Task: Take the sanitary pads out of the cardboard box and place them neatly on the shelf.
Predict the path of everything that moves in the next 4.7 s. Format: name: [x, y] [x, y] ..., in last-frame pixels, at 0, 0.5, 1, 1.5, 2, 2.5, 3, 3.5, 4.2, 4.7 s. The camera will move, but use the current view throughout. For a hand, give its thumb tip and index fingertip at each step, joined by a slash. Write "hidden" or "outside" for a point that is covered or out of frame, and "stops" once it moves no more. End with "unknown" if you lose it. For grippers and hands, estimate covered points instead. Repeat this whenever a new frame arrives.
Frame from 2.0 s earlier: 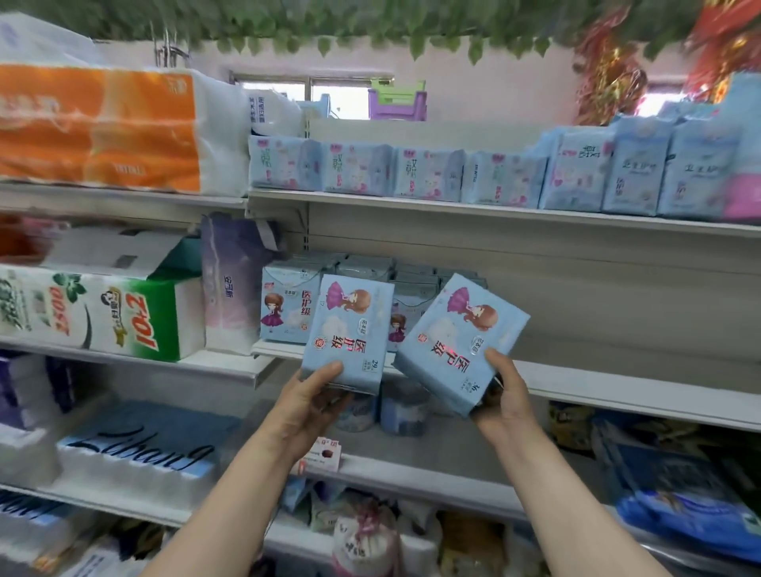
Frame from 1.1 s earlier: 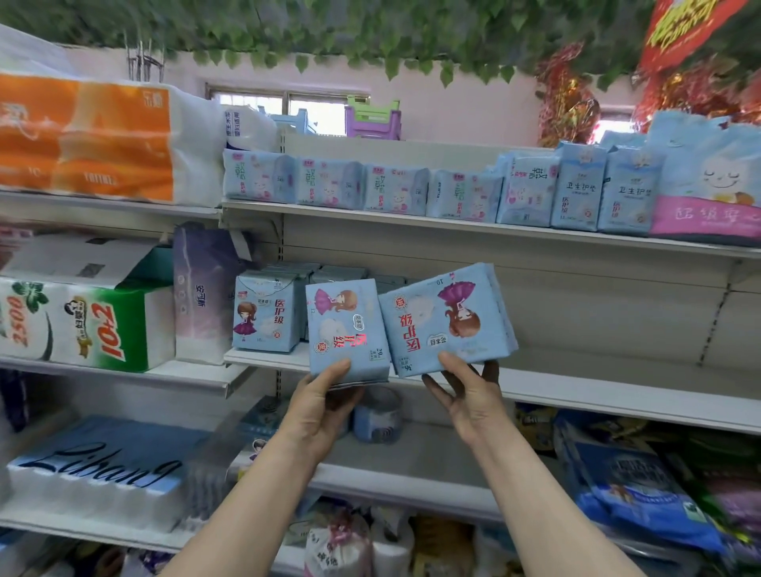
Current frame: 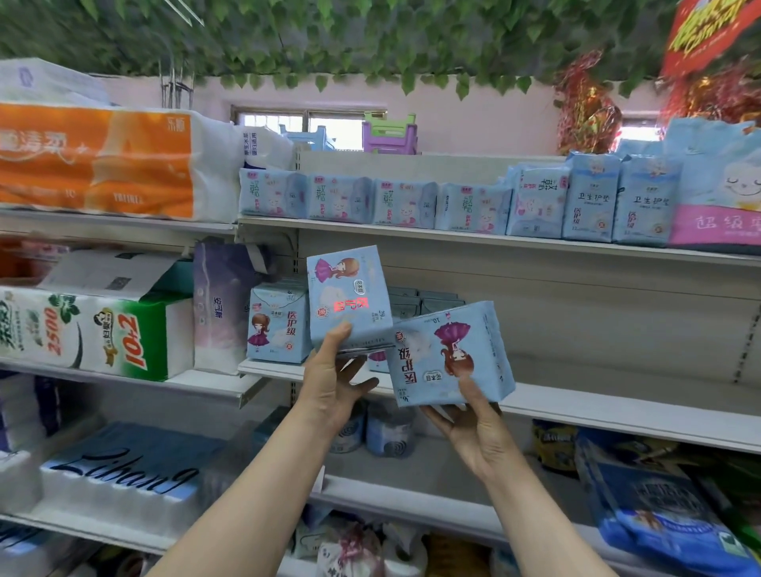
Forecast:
small blue sanitary pad pack: [350, 300] [345, 312] [349, 318] [369, 328] [338, 342] [361, 355] [327, 361] [254, 342] [250, 330] [245, 328]
large blue sanitary pad pack: [449, 355] [431, 346] [434, 353] [442, 350] [449, 353] [438, 364] [402, 368] [344, 341] [329, 334] [330, 333]
left hand: [357, 328]/[355, 326] [369, 343]/[362, 341] [370, 352]/[363, 348] [380, 368]/[376, 356] [346, 374]/[337, 361] [355, 377]/[351, 367] [326, 386]/[327, 382] [253, 367]/[255, 362] [241, 358]/[251, 352] [234, 350]/[248, 348]
right hand: [450, 379]/[450, 363] [471, 355]/[433, 347] [477, 352]/[429, 349] [465, 365]/[437, 361] [464, 366]/[473, 349] [454, 374]/[458, 363] [414, 383]/[414, 369] [353, 351]/[367, 340] [335, 343]/[353, 333] [336, 342]/[354, 333]

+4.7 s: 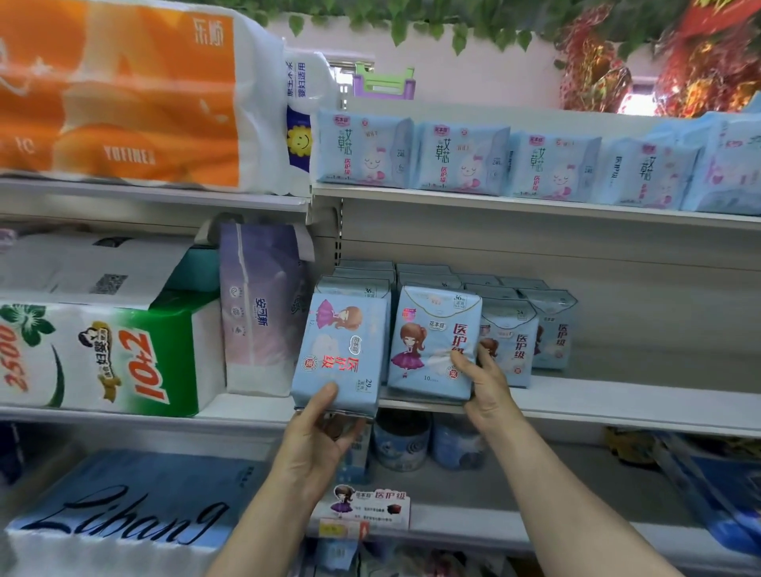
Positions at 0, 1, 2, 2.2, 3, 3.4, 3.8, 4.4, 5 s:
small blue sanitary pad pack: [341, 349] [342, 359] [442, 365] [491, 370] [659, 356] [671, 345] [649, 340] [587, 348] [566, 350]
left hand: [344, 386]/[340, 374] [345, 403]/[342, 378] [406, 366]/[408, 363] [446, 354]/[452, 361] [641, 340]/[624, 350] [668, 346]/[641, 324] [663, 353]/[627, 339] [574, 369]/[555, 342] [547, 373]/[535, 362]
right hand: [449, 355]/[454, 339] [441, 358]/[458, 353] [514, 329]/[486, 352] [558, 358]/[520, 371] [656, 421]/[670, 363] [726, 352]/[722, 328] [680, 349]/[662, 344] [604, 382]/[601, 351] [580, 377]/[580, 351]

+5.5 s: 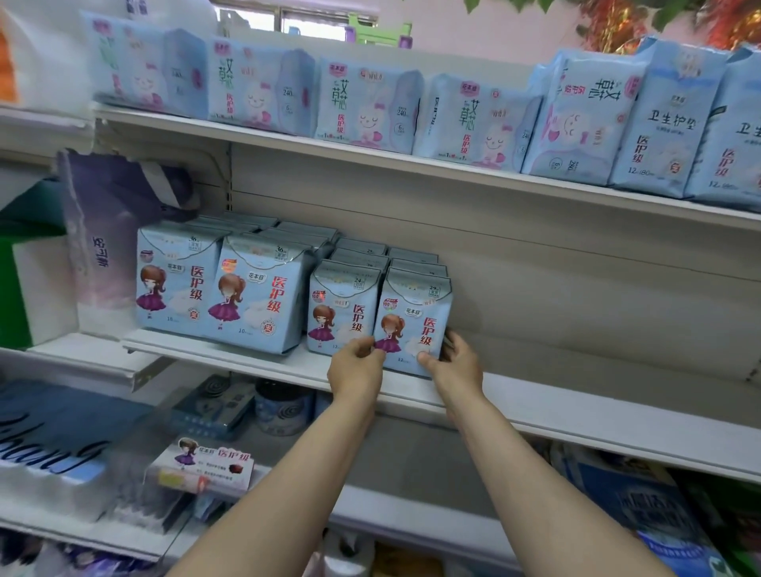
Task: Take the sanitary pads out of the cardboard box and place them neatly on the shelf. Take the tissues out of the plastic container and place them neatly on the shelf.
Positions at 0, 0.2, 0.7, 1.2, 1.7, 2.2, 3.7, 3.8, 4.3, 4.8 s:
left hand: [377, 349]/[372, 339] [357, 346]/[348, 343] [231, 317]/[208, 305] [230, 320]/[223, 303] [230, 323]/[224, 310] [244, 344]/[236, 336] outside outside outside outside
right hand: [419, 355]/[436, 331] [417, 349]/[446, 342] [327, 334]/[327, 331] [287, 339]/[278, 324] [276, 343]/[275, 319] [285, 355]/[295, 346] outside outside outside outside

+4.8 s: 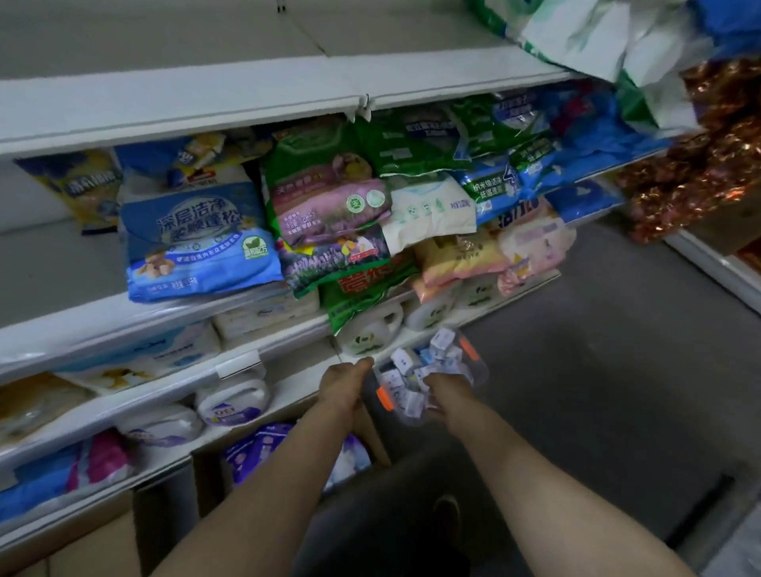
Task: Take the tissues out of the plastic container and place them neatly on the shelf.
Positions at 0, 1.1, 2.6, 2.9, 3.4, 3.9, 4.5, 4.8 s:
white and yellow ABC tissue pack: hidden [452, 356] [433, 373] [434, 373] [438, 357] [438, 334] [434, 316] [435, 297]
white and yellow ABC tissue pack: hidden [469, 357] [450, 368] [456, 366] [469, 362] [477, 335] [480, 312] [484, 286]
left hand: [372, 359]/[368, 374] [444, 355]/[443, 364] [431, 364]/[424, 375] [428, 366]/[423, 375] [427, 348]/[428, 360] [425, 322]/[429, 335] [420, 307]/[421, 320] [439, 283]/[422, 294]
right hand: [423, 377]/[425, 381] [482, 370]/[483, 375] [443, 379]/[451, 362] [449, 364]/[452, 364] [480, 352]/[472, 357] [499, 321]/[481, 328] [512, 301]/[486, 308] [522, 283]/[492, 285]

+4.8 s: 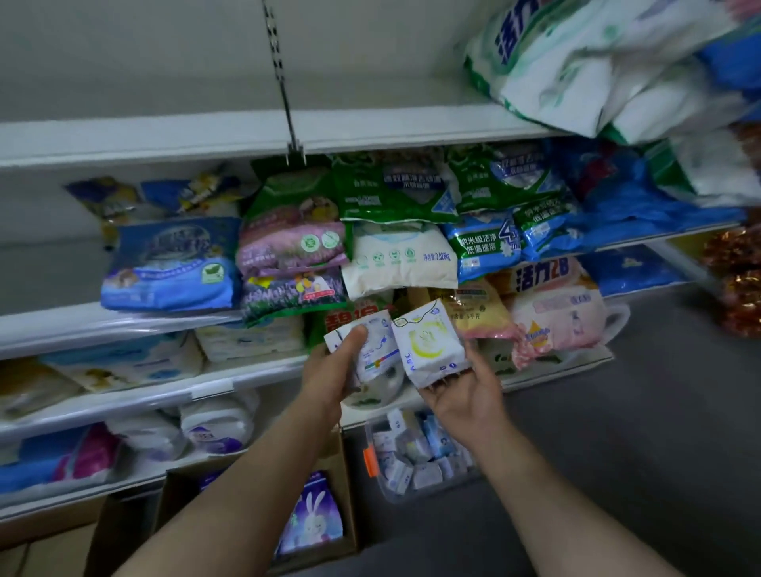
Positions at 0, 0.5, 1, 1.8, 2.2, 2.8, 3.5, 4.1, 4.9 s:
white and yellow ABC tissue pack: [366, 346] [348, 298] [363, 277] [78, 174] outside outside outside outside outside
white and yellow ABC tissue pack: [429, 343] [421, 290] [442, 281] [269, 165] [16, 73] outside outside outside outside
left hand: [365, 330]/[358, 341] [320, 285]/[342, 284] [329, 243]/[370, 257] [43, 175]/[65, 175] outside outside outside outside outside
right hand: [461, 344]/[435, 342] [451, 300]/[413, 288] [474, 286]/[439, 269] [278, 156]/[283, 166] outside/[5, 69] outside outside outside outside

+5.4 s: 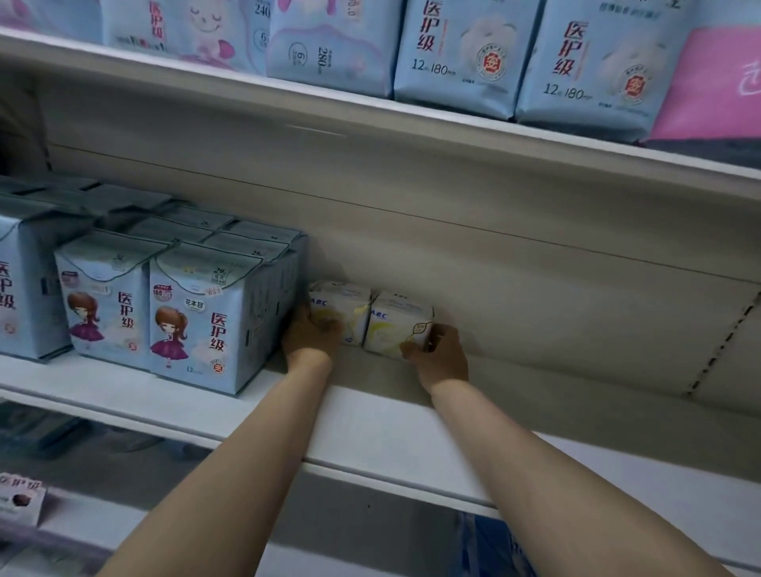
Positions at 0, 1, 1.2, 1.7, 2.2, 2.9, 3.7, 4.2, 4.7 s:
white and yellow ABC tissue pack: [339, 312] [330, 302] [329, 302] [327, 302] [327, 305] [327, 305] hidden hidden hidden
white and yellow ABC tissue pack: [398, 326] [387, 315] [387, 314] [387, 314] [389, 316] [389, 316] hidden hidden hidden
left hand: [338, 321]/[317, 310] [333, 317]/[316, 311] [334, 316]/[311, 306] [337, 317]/[326, 320] [388, 333]/[370, 351] [657, 524]/[593, 532] outside outside outside
right hand: [402, 346]/[426, 333] [396, 332]/[411, 341] [396, 331]/[410, 342] [400, 336]/[413, 344] [430, 358]/[443, 368] [751, 545]/[743, 566] outside outside outside

